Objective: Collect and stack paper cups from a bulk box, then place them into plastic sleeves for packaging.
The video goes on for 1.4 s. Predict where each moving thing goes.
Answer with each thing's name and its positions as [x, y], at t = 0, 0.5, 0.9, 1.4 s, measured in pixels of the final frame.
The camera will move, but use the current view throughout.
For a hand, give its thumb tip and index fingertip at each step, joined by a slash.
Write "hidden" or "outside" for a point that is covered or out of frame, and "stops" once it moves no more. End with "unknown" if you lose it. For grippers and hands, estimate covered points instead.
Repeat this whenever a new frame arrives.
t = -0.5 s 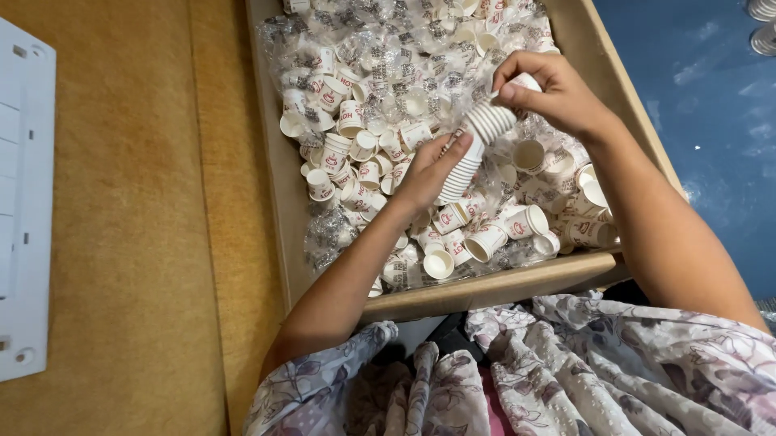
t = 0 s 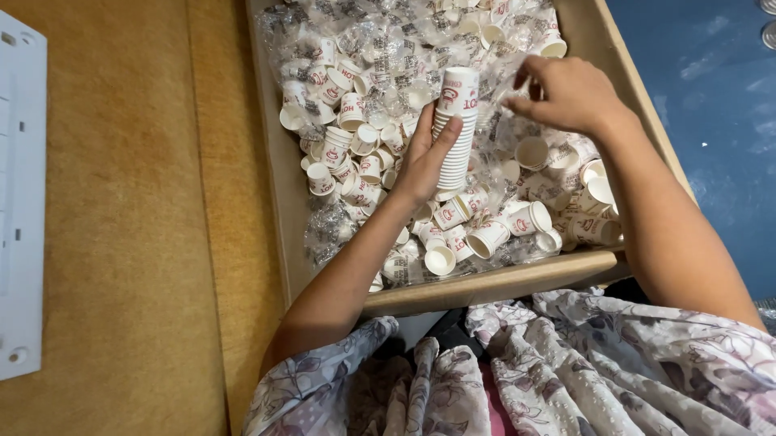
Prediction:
stack of nested white paper cups: [455, 133] [484, 158] [473, 137] [445, 111]
white paper cup with red print: [531, 153] [507, 98] [480, 89] [440, 57]
left hand: [459, 119]/[464, 104] [488, 144]/[489, 126] [470, 130]/[450, 94] [435, 107]/[422, 71]
right hand: [508, 107]/[525, 89] [520, 88]/[533, 84] [528, 84]/[523, 73] [482, 156]/[470, 115]

